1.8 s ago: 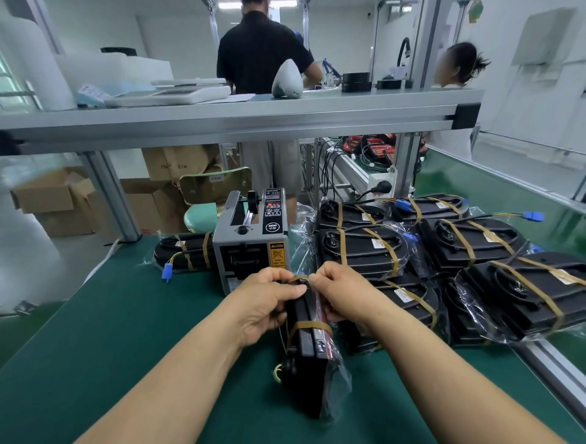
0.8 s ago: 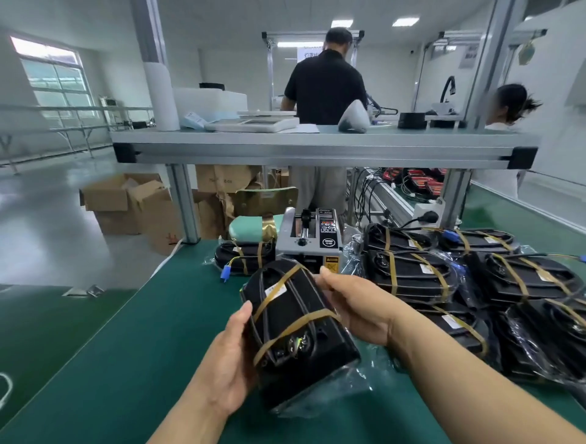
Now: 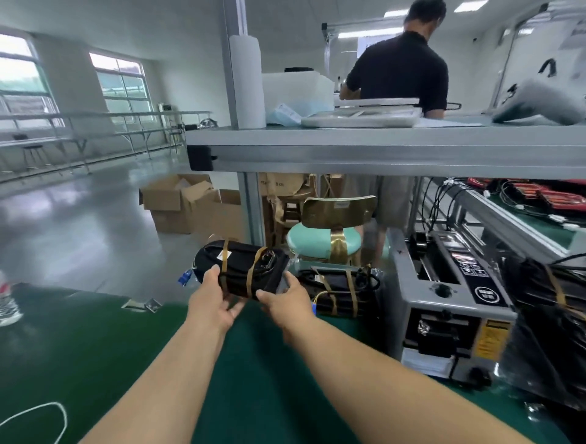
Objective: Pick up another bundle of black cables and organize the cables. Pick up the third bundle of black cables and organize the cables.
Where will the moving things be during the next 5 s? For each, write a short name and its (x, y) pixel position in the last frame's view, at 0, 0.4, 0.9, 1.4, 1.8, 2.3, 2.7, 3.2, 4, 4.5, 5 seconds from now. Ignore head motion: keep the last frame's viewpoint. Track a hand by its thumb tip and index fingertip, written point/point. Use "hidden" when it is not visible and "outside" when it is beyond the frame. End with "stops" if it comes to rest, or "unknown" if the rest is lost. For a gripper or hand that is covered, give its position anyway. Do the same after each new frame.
black taped cable bundle in plastic: (242, 268) (257, 269) (259, 276) (262, 282) stops
left hand: (223, 267)/(230, 269) (240, 267)/(239, 276) (237, 270)/(246, 294) (273, 316)/(282, 338) (438, 443)/outside outside outside outside outside outside outside
right hand: (255, 294)/(275, 273) (268, 289)/(280, 281) (268, 303)/(287, 284) (298, 339)/(301, 347) outside outside outside unknown

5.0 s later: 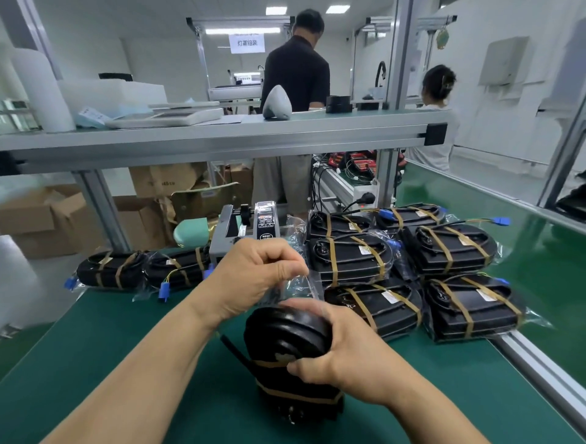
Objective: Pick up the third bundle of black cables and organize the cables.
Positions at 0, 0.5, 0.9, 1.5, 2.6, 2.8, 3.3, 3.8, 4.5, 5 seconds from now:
black taped cable bundle in plastic: (293, 359) (319, 332) (316, 330) (314, 334) (301, 332) (301, 333) (298, 336) (294, 336) (299, 311) (311, 339)
left hand: (308, 270)/(306, 275) (215, 256)/(227, 265) (238, 267)/(242, 273) (269, 261)/(270, 272) (297, 287)/(286, 291) (296, 287)/(285, 292) (288, 293)/(282, 297) (273, 293)/(282, 295) (306, 296)/(284, 290) (324, 408)/(303, 384)
right hand: (294, 366)/(276, 310) (304, 328)/(324, 271) (299, 326)/(317, 271) (296, 334)/(309, 275) (284, 344)/(285, 287) (284, 346)/(285, 286) (281, 351)/(284, 286) (281, 354)/(283, 288) (277, 333)/(302, 275) (312, 358)/(323, 317)

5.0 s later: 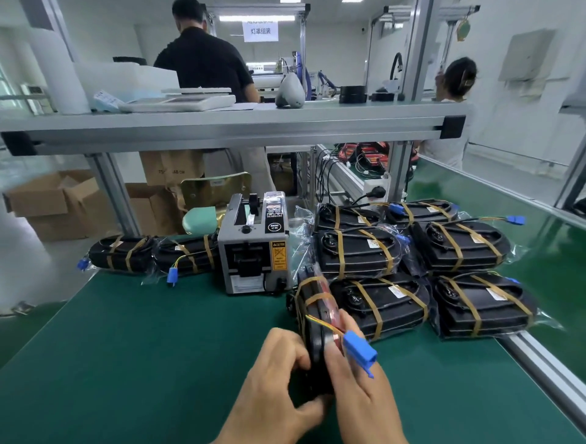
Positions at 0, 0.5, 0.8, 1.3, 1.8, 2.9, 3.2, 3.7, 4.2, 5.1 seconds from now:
left hand: (327, 396)/(308, 371) (334, 422)/(327, 335) (320, 407)/(301, 390) (240, 255)/(243, 259) (248, 253)/(245, 257) (329, 320)/(323, 329) (328, 319)/(321, 327) (328, 317)/(321, 324) (329, 317)/(321, 326) (332, 321)/(317, 317)
right hand: (317, 347)/(329, 307) (343, 320)/(333, 305) (315, 367)/(321, 332) (324, 362)/(329, 328) (325, 367)/(331, 325) (326, 359)/(332, 326) (327, 359)/(333, 325) (326, 361)/(331, 323) (326, 358)/(332, 323) (330, 357)/(338, 318)

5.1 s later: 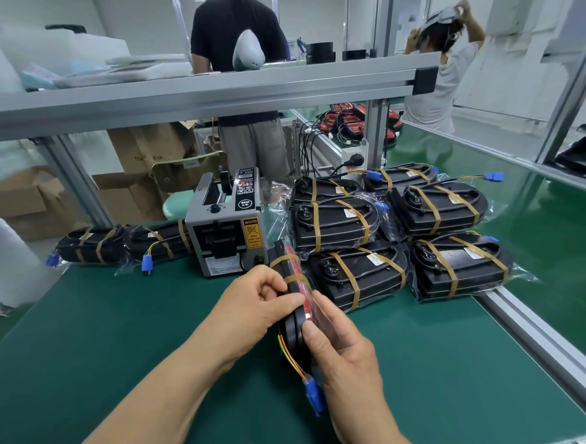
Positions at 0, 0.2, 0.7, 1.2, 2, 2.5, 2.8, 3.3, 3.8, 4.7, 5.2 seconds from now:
black taped cable bundle in plastic: (293, 305) (292, 306) (293, 311) (288, 312) (292, 311) (293, 309) (292, 310) (292, 309) (294, 309) (294, 322) (285, 291)
left hand: (303, 294)/(287, 291) (304, 312)/(287, 291) (304, 312)/(284, 295) (211, 242)/(216, 246) (258, 236)/(252, 240) (278, 242)/(269, 243) (280, 242)/(271, 246) (280, 243)/(272, 246) (280, 233)/(271, 246) (256, 265)/(273, 247) (212, 244)/(215, 246)
right hand: (299, 330)/(306, 290) (294, 328)/(303, 292) (268, 242)/(288, 240) (278, 234)/(287, 248) (281, 232)/(287, 248) (286, 232)/(291, 247) (285, 233)/(291, 247) (285, 233)/(292, 247) (287, 230)/(291, 245) (241, 246)/(265, 274) (281, 276)/(289, 223)

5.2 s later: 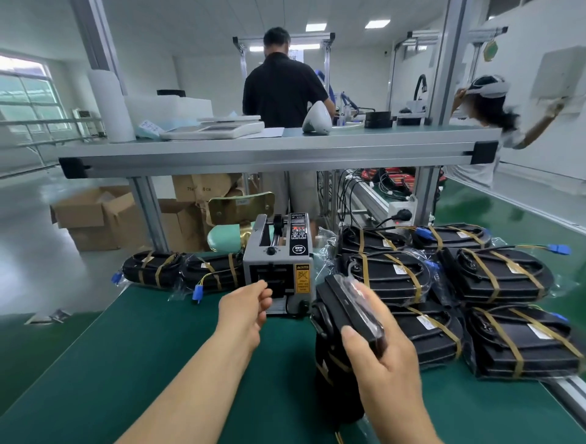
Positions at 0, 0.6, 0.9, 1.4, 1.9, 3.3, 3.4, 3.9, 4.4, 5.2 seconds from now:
black taped cable bundle in plastic: (346, 348) (347, 349) (351, 352) (351, 356) (348, 357) (344, 357) (343, 359) (343, 359) (334, 353) (324, 369)
left hand: (265, 285)/(268, 287) (270, 277)/(271, 277) (305, 273)/(301, 281) (350, 319)/(348, 329) (350, 313)/(345, 319) (356, 322)/(332, 308) (353, 327)/(329, 314) (346, 334)/(318, 306) (336, 351)/(328, 304) (339, 428)/(324, 374)
right hand: (344, 332)/(353, 279) (386, 294)/(348, 286) (340, 324)/(347, 303) (391, 318)/(353, 293) (389, 319)/(349, 295) (390, 325)/(346, 299) (389, 327)/(347, 301) (394, 332)/(349, 305) (331, 368)/(340, 324) (331, 386)/(344, 389)

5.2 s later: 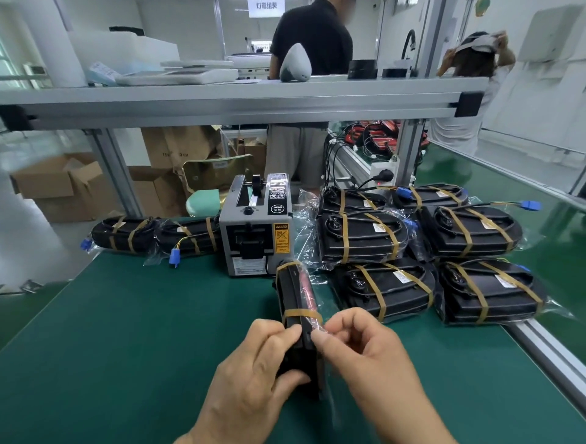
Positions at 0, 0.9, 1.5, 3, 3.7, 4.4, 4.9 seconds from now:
black taped cable bundle in plastic: (300, 320) (301, 324) (305, 327) (305, 337) (304, 332) (303, 327) (304, 327)
left hand: (314, 373)/(300, 325) (251, 238)/(255, 241) (293, 287)/(286, 295) (318, 332)/(307, 334) (319, 327)/(300, 310) (249, 242)/(252, 248) (248, 236)/(247, 236)
right hand: (306, 336)/(319, 337) (310, 336)/(331, 355) (319, 331)/(335, 347) (319, 327)/(336, 349) (297, 265)/(317, 277) (305, 259)/(316, 279) (305, 258)/(316, 280)

